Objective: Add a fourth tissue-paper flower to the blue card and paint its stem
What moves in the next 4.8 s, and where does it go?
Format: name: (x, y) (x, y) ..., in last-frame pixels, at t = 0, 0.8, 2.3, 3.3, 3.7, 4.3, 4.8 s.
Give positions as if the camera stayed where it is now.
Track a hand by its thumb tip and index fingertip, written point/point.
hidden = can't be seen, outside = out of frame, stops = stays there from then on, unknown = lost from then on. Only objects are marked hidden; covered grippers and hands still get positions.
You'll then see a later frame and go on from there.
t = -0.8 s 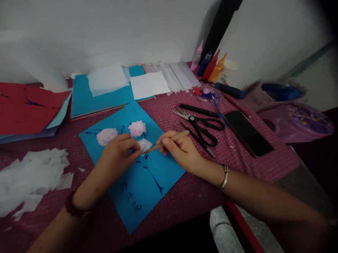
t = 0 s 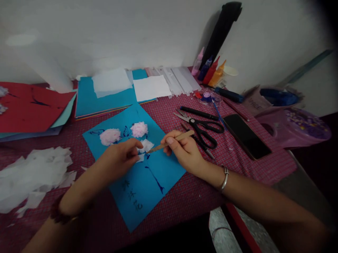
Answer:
wooden stick: (171, 142) (167, 147) (171, 136) (168, 137) (169, 135) (165, 134) (163, 140)
small white tissue piece: hidden hidden hidden (72, 171) (127, 148) (132, 147) (123, 140)
left hand: (137, 155)/(141, 150) (138, 151)/(140, 148) (111, 219)/(117, 220) (79, 166)/(79, 168) (134, 149)/(126, 151) (136, 150)/(131, 155) (125, 143)/(123, 149)
right hand: (168, 138)/(163, 145) (161, 148)/(157, 156) (168, 129)/(167, 137) (166, 134)/(166, 135) (165, 132)/(166, 134) (161, 132)/(162, 134) (159, 137)/(161, 139)

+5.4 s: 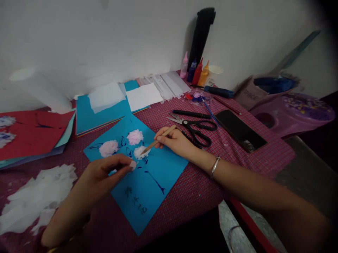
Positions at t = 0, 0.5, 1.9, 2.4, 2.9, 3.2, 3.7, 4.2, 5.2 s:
wooden stick: (158, 140) (158, 141) (162, 140) (162, 147) (163, 146) (168, 136) (164, 138) (161, 143) (161, 142)
small white tissue piece: (133, 165) (126, 157) (146, 150) (144, 150) hidden hidden hidden hidden hidden
small white tissue piece: hidden hidden hidden hidden hidden hidden hidden (72, 189) (125, 153)
left hand: (132, 166)/(131, 167) (125, 158)/(127, 160) (144, 152)/(140, 154) (155, 196)/(154, 194) (155, 204)/(156, 199) (104, 239)/(111, 229) (37, 230)/(49, 218) (76, 190)/(71, 186) (129, 155)/(127, 150)
right hand: (155, 138)/(156, 140) (154, 141)/(155, 142) (159, 140)/(159, 143) (157, 149)/(154, 152) (161, 145)/(159, 149) (164, 133)/(165, 135) (160, 134)/(163, 137) (158, 141)/(159, 143) (159, 141)/(157, 145)

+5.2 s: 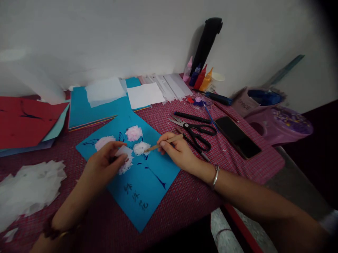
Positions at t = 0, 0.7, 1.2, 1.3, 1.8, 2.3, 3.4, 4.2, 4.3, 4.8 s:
wooden stick: (164, 143) (163, 140) (165, 140) (165, 140) (168, 139) (162, 148) (173, 137) (168, 145) (168, 145) (162, 141)
blue card with paper flowers: (135, 166) (135, 166) (135, 166) (135, 166) (135, 166) (135, 166) (143, 168) (127, 172) stops
small white tissue piece: (124, 153) (141, 161) (143, 150) (143, 151) (144, 149) (141, 149) (144, 153) hidden hidden hidden
left hand: (127, 155)/(125, 149) (137, 161)/(138, 158) (140, 155)/(138, 154) (138, 157)/(136, 152) (138, 153)/(135, 154) (136, 152)/(136, 150) (145, 219)/(145, 219) (46, 203)/(42, 198) (43, 200)/(42, 198) (11, 209)/(21, 210)
right hand: (161, 142)/(159, 146) (162, 136)/(161, 139) (162, 137)/(161, 139) (163, 137)/(161, 139) (165, 136)/(164, 139) (159, 146)/(159, 155) (167, 135)/(167, 137) (168, 139)/(166, 145) (167, 139)/(165, 145) (162, 142)/(159, 144)

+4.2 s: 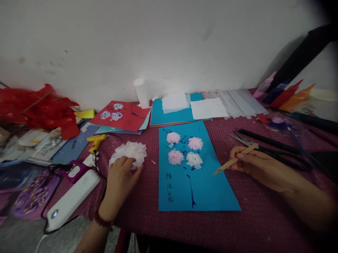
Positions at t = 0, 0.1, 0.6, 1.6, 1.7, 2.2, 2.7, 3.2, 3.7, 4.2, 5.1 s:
wooden stick: (236, 159) (236, 159) (236, 153) (227, 155) (227, 154) (219, 154) (219, 153) (223, 153) (224, 155) (225, 155) (223, 159)
small white tissue piece: hidden hidden (142, 167) (187, 169) (183, 177) (180, 183) (189, 173) (196, 163) (200, 159) (200, 161) (199, 158)
left hand: (140, 165)/(137, 162) (139, 163)/(138, 162) (144, 160)/(142, 162) (187, 166)/(184, 170) (184, 172)/(181, 177) (177, 179)/(174, 185) unknown
right hand: (236, 153)/(233, 158) (235, 153)/(232, 158) (236, 154)/(231, 154) (229, 148)/(221, 153) (225, 149)/(220, 154) (215, 151)/(211, 155) (216, 150)/(211, 153) (220, 150)/(217, 153) (220, 153)/(217, 156) (222, 151)/(218, 155) (218, 159)/(213, 164)

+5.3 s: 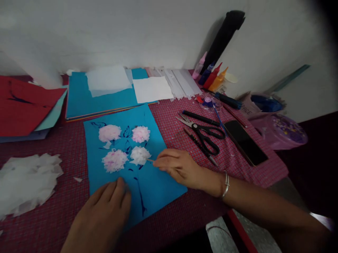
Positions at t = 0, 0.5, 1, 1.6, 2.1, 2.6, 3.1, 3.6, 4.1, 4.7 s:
wooden stick: (158, 162) (179, 140) (176, 143) (175, 145) (177, 145) (177, 145) (176, 145) (174, 152) (169, 162) (158, 163)
small white tissue piece: hidden hidden hidden hidden hidden hidden (2, 194) (114, 182) (147, 174) (155, 175)
left hand: (111, 205)/(128, 190) (122, 207)/(127, 198) outside outside outside (22, 181)/(34, 177) (8, 190)/(12, 187) (109, 182)/(107, 185) (148, 178)/(144, 178) (151, 185)/(150, 187)
right hand: (161, 167)/(153, 169) (176, 134)/(173, 141) (171, 139)/(169, 146) (172, 140)/(168, 146) (171, 141)/(168, 147) (172, 140)/(168, 147) (172, 140)/(169, 147) (170, 148)/(163, 152) (158, 165)/(158, 165) (159, 174)/(162, 169)

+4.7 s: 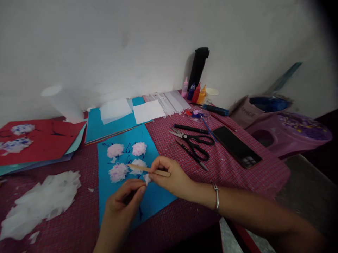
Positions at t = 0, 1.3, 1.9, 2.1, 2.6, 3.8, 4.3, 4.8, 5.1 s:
wooden stick: (148, 169) (157, 158) (154, 156) (153, 155) (153, 155) (156, 156) (148, 173) (163, 151) (158, 155)
small white tissue piece: (147, 179) (111, 166) (125, 179) (126, 184) (127, 184) (140, 166) (136, 164) hidden hidden
left hand: (144, 187)/(144, 191) (114, 164)/(110, 168) (123, 181)/(123, 184) (123, 187)/(124, 191) (126, 183)/(126, 188) (137, 168)/(135, 174) (133, 203)/(140, 206) (143, 203)/(144, 205) (139, 200)/(142, 203)
right hand: (150, 178)/(152, 174) (162, 145)/(164, 151) (157, 146)/(159, 151) (155, 148)/(157, 152) (156, 147)/(157, 151) (157, 150)/(158, 153) (151, 180)/(151, 182) (168, 143)/(170, 148) (163, 147)/(162, 152)

